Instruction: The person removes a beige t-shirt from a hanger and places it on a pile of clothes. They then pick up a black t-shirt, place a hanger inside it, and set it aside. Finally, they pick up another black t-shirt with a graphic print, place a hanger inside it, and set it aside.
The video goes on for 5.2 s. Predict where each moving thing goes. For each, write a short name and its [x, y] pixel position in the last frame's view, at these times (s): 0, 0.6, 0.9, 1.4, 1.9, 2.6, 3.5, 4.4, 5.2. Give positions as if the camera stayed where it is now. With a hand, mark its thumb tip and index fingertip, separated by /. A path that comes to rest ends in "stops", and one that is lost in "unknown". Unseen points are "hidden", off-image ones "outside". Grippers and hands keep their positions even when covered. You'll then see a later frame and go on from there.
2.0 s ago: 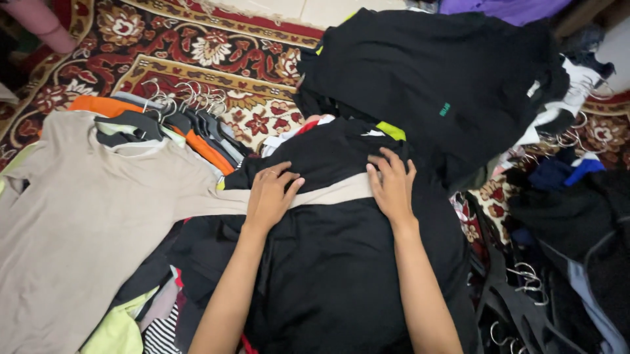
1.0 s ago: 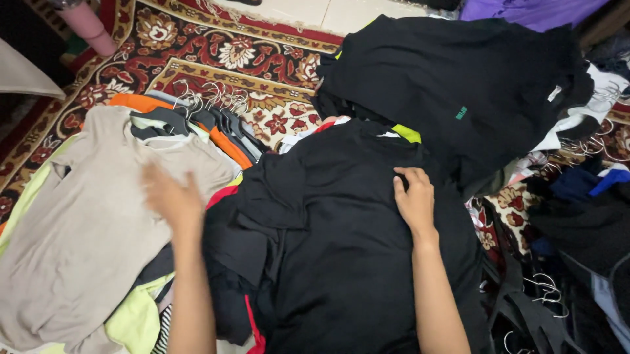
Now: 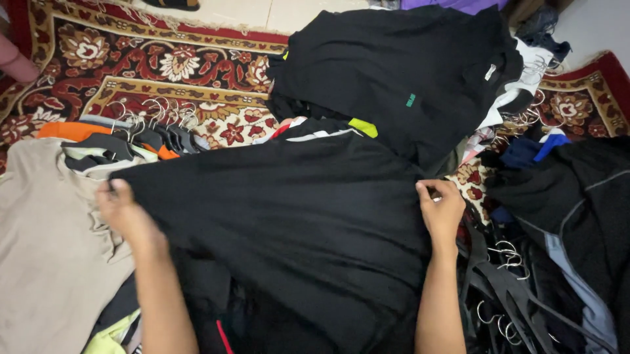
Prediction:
black t-shirt with striped tag: [320, 231] [316, 248] [312, 253] [305, 254] [314, 274] [309, 237] [308, 256] [314, 293] [312, 248]
left hand: [118, 181]/[108, 178] [218, 247]/[195, 248] [183, 246]/[184, 232] [197, 292]/[164, 262] [169, 219]/[190, 196] [189, 241]/[196, 220] [164, 287]/[155, 292] [183, 313]/[173, 300] [294, 174]/[296, 170]
right hand: [421, 187]/[419, 186] [410, 213]/[434, 220] [433, 204]/[435, 208] [410, 247]/[443, 270] [437, 187]/[433, 186] [430, 235]/[446, 223] [463, 249]/[469, 247] [450, 298]/[454, 267] [333, 163]/[328, 152]

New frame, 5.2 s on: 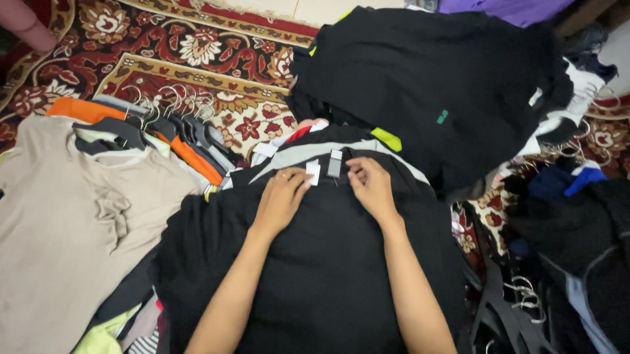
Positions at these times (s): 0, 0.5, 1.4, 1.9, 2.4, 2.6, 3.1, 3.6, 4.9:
black t-shirt with striped tag: [320, 265] [316, 279] [318, 284] [318, 281] [317, 282] [318, 282] [318, 282] [317, 282] [318, 271]
left hand: [309, 184]/[312, 179] [311, 182]/[311, 178] [306, 179]/[309, 178] [305, 180]/[309, 179] [303, 178]/[308, 178] [304, 179]/[308, 179] [343, 214]/[345, 203] [342, 221]/[344, 213] [290, 174]/[298, 166]
right hand: [352, 175]/[347, 163] [340, 168]/[335, 166] [358, 172]/[345, 166] [352, 191]/[344, 174] [332, 212]/[341, 202] [348, 182]/[352, 183] [346, 178]/[334, 173] [350, 173]/[345, 169] [346, 169]/[345, 166]

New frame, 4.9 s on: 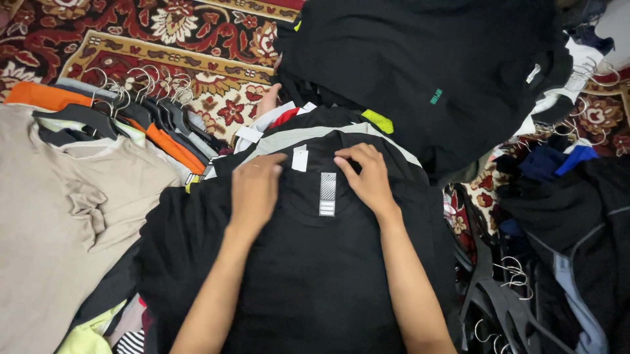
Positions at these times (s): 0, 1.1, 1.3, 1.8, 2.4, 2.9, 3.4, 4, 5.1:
dark grey plastic hanger: hidden hidden hidden [488, 261] [488, 261] [488, 261] [497, 264] [573, 243] [351, 132]
left hand: [277, 165]/[286, 156] [264, 159]/[260, 170] [259, 159]/[259, 168] [261, 162]/[260, 169] [267, 164]/[265, 168] [255, 160]/[253, 164] [256, 161]/[252, 166] [254, 165]/[254, 167] [259, 136]/[268, 146]
right hand: [336, 159]/[335, 156] [331, 170]/[325, 158] [331, 179]/[329, 166] [337, 175]/[337, 169] [395, 171]/[376, 185] [436, 250]/[443, 262] [475, 282]/[496, 285] [547, 281]/[574, 279] [368, 136]/[380, 137]

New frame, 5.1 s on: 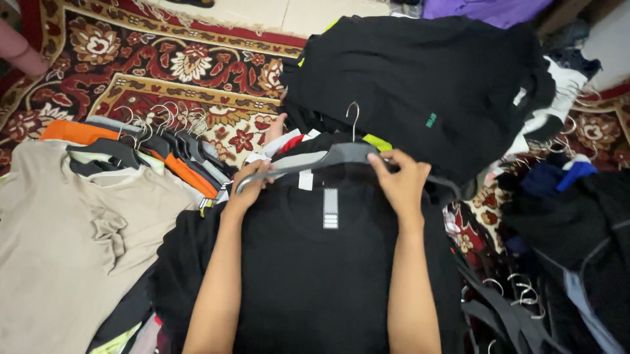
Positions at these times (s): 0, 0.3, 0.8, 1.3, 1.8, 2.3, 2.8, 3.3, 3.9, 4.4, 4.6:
black t-shirt with striped tag: [315, 275] [315, 275] [315, 275] [315, 275] [315, 275] [326, 279] [329, 273] [320, 275] [313, 276] [309, 284] [311, 285]
dark grey plastic hanger: [351, 154] [322, 166] [299, 198] [304, 195] [332, 177] [399, 165] [358, 163] [314, 184] [289, 176] [285, 181] [279, 180]
left hand: [268, 160]/[275, 170] [290, 164]/[301, 157] [291, 165]/[295, 168] [290, 162]/[286, 166] [266, 158]/[273, 162] [281, 187]/[280, 187] [278, 182]/[276, 182] [290, 165]/[286, 164] [289, 179]/[270, 175] [277, 184]/[264, 184] [273, 184]/[261, 184]
right hand: [367, 157]/[378, 158] [344, 169]/[344, 163] [319, 195]/[316, 182] [324, 193]/[323, 179] [344, 180]/[353, 170] [414, 163]/[426, 166] [380, 164]/[387, 162] [334, 205]/[330, 181] [351, 182]/[350, 173] [366, 210]/[379, 215] [393, 205]/[386, 198]

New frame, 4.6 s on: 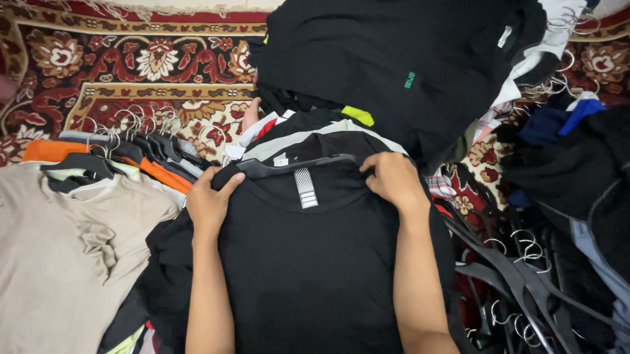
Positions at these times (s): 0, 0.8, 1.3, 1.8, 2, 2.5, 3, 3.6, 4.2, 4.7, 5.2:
black t-shirt with striped tag: [307, 267] [312, 269] [314, 270] [315, 273] [316, 273] [316, 277] [320, 279] [310, 268] [305, 272] [306, 270] [314, 266]
dark grey plastic hanger: [248, 169] [241, 172] [254, 173] [283, 173] [277, 172] [260, 168] [299, 177] [333, 139] [314, 147] [293, 153] [284, 148]
left hand: [242, 174]/[229, 176] [233, 177]/[218, 174] [246, 178]/[228, 178] [278, 176]/[263, 174] [265, 172]/[252, 173] [251, 171]/[241, 171] [300, 177]/[282, 176] [209, 183]/[205, 190] [249, 174]/[240, 169] [259, 172]/[251, 168] [248, 170]/[241, 167]
right hand: [371, 178]/[363, 171] [376, 156]/[378, 152] [380, 165]/[369, 168] [354, 173]/[350, 167] [331, 183]/[328, 166] [389, 157]/[379, 145] [336, 172]/[333, 179] [358, 154]/[361, 142] [340, 159]/[342, 146] [351, 167]/[349, 149] [400, 159]/[401, 159]

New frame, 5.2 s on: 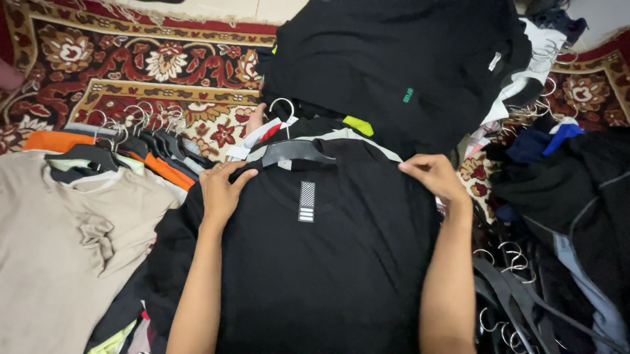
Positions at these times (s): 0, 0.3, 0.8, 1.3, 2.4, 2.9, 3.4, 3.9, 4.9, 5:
black t-shirt with striped tag: [315, 264] [315, 254] [307, 255] [300, 251] [296, 261] [296, 261] [298, 259] [304, 259] [312, 254] [312, 254]
dark grey plastic hanger: [290, 150] [274, 138] [280, 143] [299, 135] [299, 147] [298, 147] [297, 142] [297, 139] stops
left hand: [255, 169]/[248, 166] [244, 162]/[237, 159] [248, 164]/[241, 161] [240, 164]/[229, 159] [257, 167]/[253, 164] [257, 169]/[254, 165] [255, 164]/[250, 158] [252, 163]/[247, 156] stops
right hand: [399, 167]/[400, 167] [416, 152]/[420, 135] [332, 148]/[334, 147] [328, 146]/[329, 137] [281, 222]/[281, 181] [295, 212]/[296, 196] [319, 178]/[319, 162] [360, 162]/[360, 142] [412, 157]/[420, 153] [415, 153]/[425, 145]

